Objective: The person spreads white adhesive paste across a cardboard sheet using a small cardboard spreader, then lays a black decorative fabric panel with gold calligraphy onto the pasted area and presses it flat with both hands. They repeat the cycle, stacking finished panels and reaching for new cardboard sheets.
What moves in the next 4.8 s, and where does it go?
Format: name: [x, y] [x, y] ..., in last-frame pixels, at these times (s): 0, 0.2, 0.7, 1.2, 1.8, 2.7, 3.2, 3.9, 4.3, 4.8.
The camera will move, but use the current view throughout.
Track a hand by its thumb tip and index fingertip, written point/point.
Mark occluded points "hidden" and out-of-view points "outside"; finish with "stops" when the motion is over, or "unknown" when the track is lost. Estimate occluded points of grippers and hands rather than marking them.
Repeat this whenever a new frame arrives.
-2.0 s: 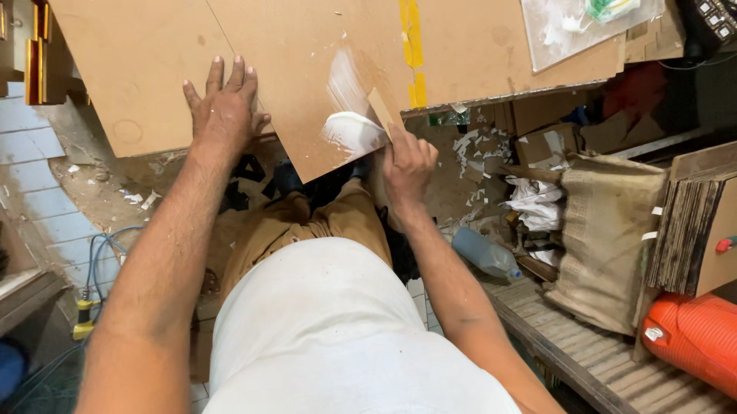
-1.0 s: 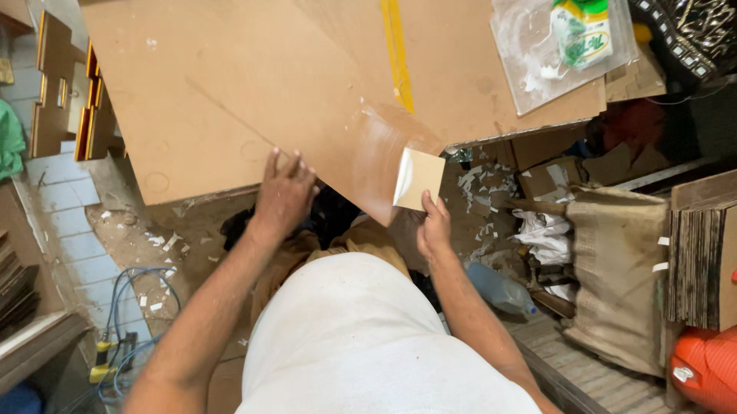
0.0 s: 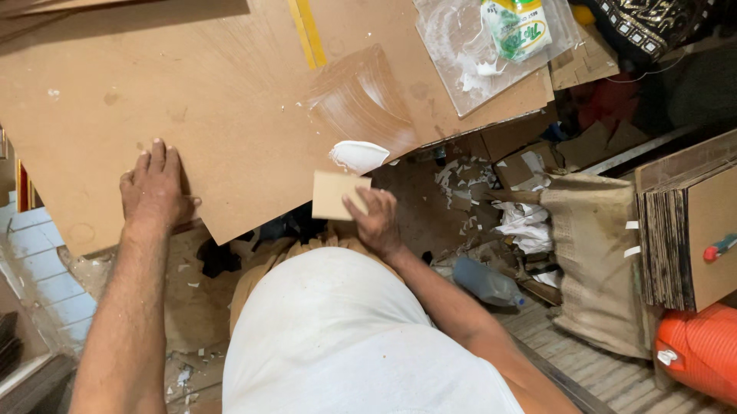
small cardboard spreader: [339, 195] [366, 164] [217, 240] [217, 212] [265, 223] [298, 230] [259, 242] [372, 217] [407, 157] [328, 202]
rectangular cardboard sheet: [297, 138] [302, 134] [307, 133] [314, 139] [309, 135] [297, 134] [293, 123] [294, 125] [293, 136] [286, 135]
left hand: [199, 203]/[173, 147] [202, 203]/[171, 139] [203, 206]/[174, 139] [188, 182]/[179, 134] [184, 181]/[176, 134] [250, 192]/[243, 150] [250, 193]/[245, 152] [275, 213]/[284, 190] [233, 213]/[175, 163] [234, 219]/[178, 179]
right hand: [361, 209]/[346, 197] [386, 183]/[382, 168] [248, 251]/[241, 245] [240, 220]/[233, 212] [280, 233]/[275, 231] [316, 243]/[301, 231] [287, 248]/[282, 240] [378, 230]/[374, 221] [417, 173]/[412, 167] [361, 194]/[356, 188]

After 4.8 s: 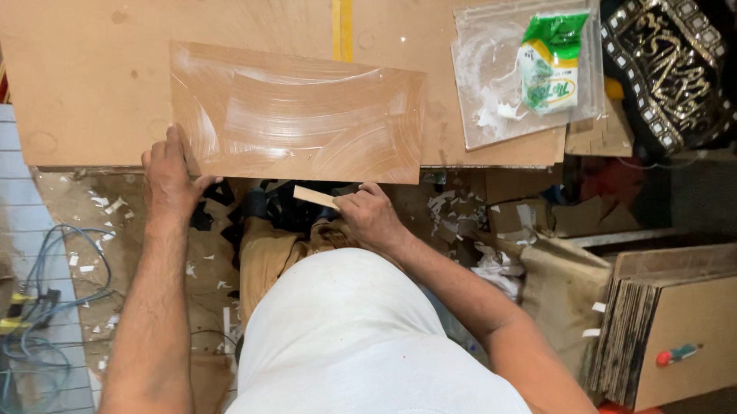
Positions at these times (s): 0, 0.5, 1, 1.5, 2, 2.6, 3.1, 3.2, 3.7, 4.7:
small cardboard spreader: [316, 198] [292, 162] [417, 131] [410, 123] [487, 159] [484, 142] stops
rectangular cardboard sheet: [297, 117] [304, 108] [309, 118] [252, 106] [248, 92] stops
black fabric panel with gold calligraphy: [670, 71] [670, 71] [670, 71] [670, 71] [670, 71] [670, 71] [670, 71] outside outside hidden
left hand: [216, 185]/[171, 127] [218, 183]/[168, 124] [217, 175]/[169, 127] [149, 127]/[115, 110] [250, 123]/[248, 115] [336, 176]/[330, 174] [326, 213]/[316, 216] [323, 221]/[313, 225] [346, 218]/[337, 225] [521, 140]/[499, 80]
right hand: [350, 200]/[348, 193] [322, 177]/[316, 172] [424, 142]/[421, 137] [418, 142]/[411, 137] [462, 166]/[463, 163] [557, 154]/[550, 165] [707, 126]/[694, 132] [709, 126]/[698, 132] [735, 135]/[729, 140] [533, 72]/[530, 73]

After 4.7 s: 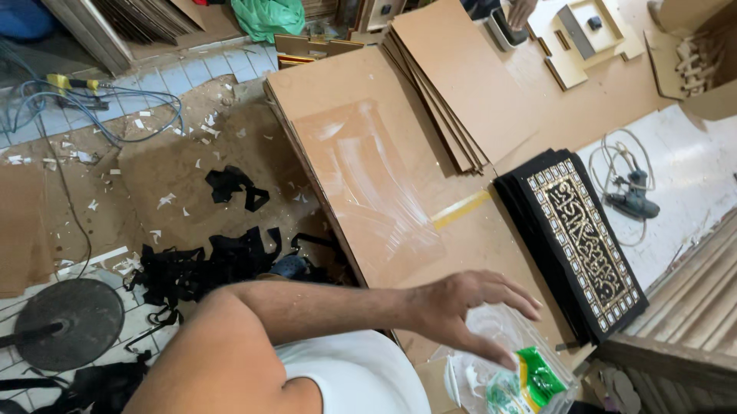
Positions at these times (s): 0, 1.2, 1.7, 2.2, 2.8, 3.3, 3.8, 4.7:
black fabric panel with gold calligraphy: hidden [346, 301] [329, 292] [341, 214] [358, 204] [361, 200] stops
left hand: [498, 359]/[515, 315] [251, 224]/[259, 212] [250, 164]/[251, 155] [343, 113]/[345, 112] [359, 107]/[359, 108] [365, 110]/[366, 106] [368, 102]/[369, 99] [350, 114]/[353, 111]
right hand: [509, 394]/[506, 392] [476, 358]/[479, 347] [470, 362]/[477, 366] [433, 282]/[433, 284] [450, 269]/[452, 273] [449, 271]/[450, 274] [455, 269]/[458, 273] [419, 289]/[419, 292]

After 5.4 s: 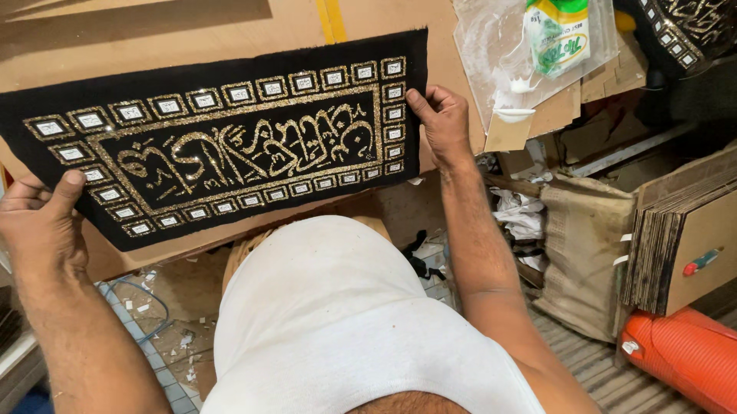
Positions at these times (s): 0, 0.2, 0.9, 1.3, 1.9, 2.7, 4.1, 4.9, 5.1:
black fabric panel with gold calligraphy: [242, 147] [250, 142] [207, 152] [126, 202] [232, 150] [226, 137] [269, 147] outside outside
left hand: [81, 179]/[61, 172] [81, 174]/[61, 165] [31, 154]/[57, 146] [34, 142]/[71, 126] [88, 158]/[112, 151] [201, 156]/[131, 124] [181, 199]/[127, 204] [250, 135]/[229, 102] [214, 148]/[225, 117]
right hand: [410, 94]/[409, 98] [419, 87]/[414, 92] [426, 71]/[405, 71] [429, 60]/[410, 56] [409, 78]/[394, 82] [343, 124]/[385, 74] [377, 140]/[402, 127] [428, 58]/[415, 45] [449, 13]/[436, 3]

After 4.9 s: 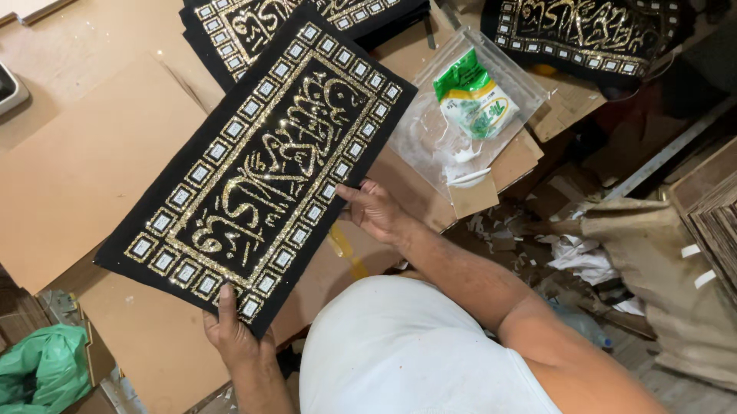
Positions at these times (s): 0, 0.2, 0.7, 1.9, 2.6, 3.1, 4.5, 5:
small cardboard spreader: [473, 193] [473, 193] hidden [478, 197] [474, 158] [453, 181] [287, 334] [316, 371]
black fabric panel with gold calligraphy: [265, 170] [285, 150] outside [282, 33] stops
rectangular cardboard sheet: [86, 173] [86, 173] [86, 173] hidden [303, 265] [317, 265] [314, 275] [312, 284]
left hand: [222, 291]/[212, 272] [206, 306]/[219, 280] [238, 358]/[250, 350] unknown
right hand: [343, 188]/[333, 183] [349, 154]/[340, 150] [329, 11]/[329, 14] [476, 197]/[494, 212] [483, 176]/[486, 166] [462, 190]/[456, 181] [316, 346]/[306, 336] [340, 368]/[332, 363]

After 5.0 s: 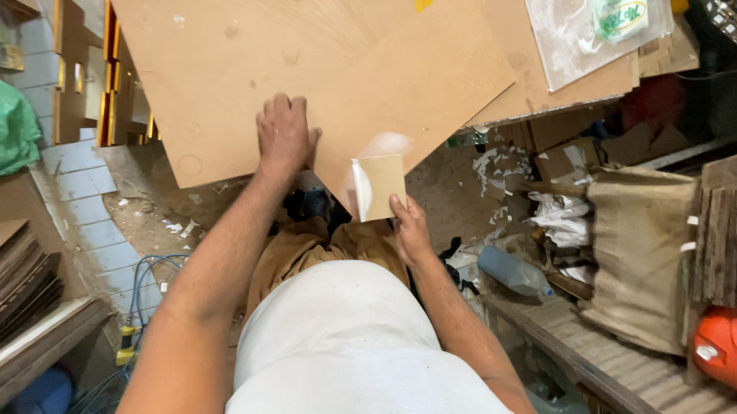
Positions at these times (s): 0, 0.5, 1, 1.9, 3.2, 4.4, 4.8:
small cardboard spreader: [379, 187] [463, 176] [365, 225] [331, 201] [497, 76] [493, 98] [338, 164]
rectangular cardboard sheet: [397, 103] [353, 79] [357, 85] [351, 77] [383, 94] [381, 108] [383, 104]
left hand: [320, 135]/[299, 106] [335, 162]/[320, 168] [323, 145]/[311, 96] [322, 138]/[315, 91] [287, 138]/[258, 106] [297, 158]/[275, 82] [296, 158]/[275, 81]
right hand: [396, 198]/[385, 193] [468, 194]/[461, 187] [388, 230]/[379, 217] [361, 209]/[355, 201] [506, 88]/[500, 84] [486, 116]/[487, 108] [361, 178]/[359, 176]

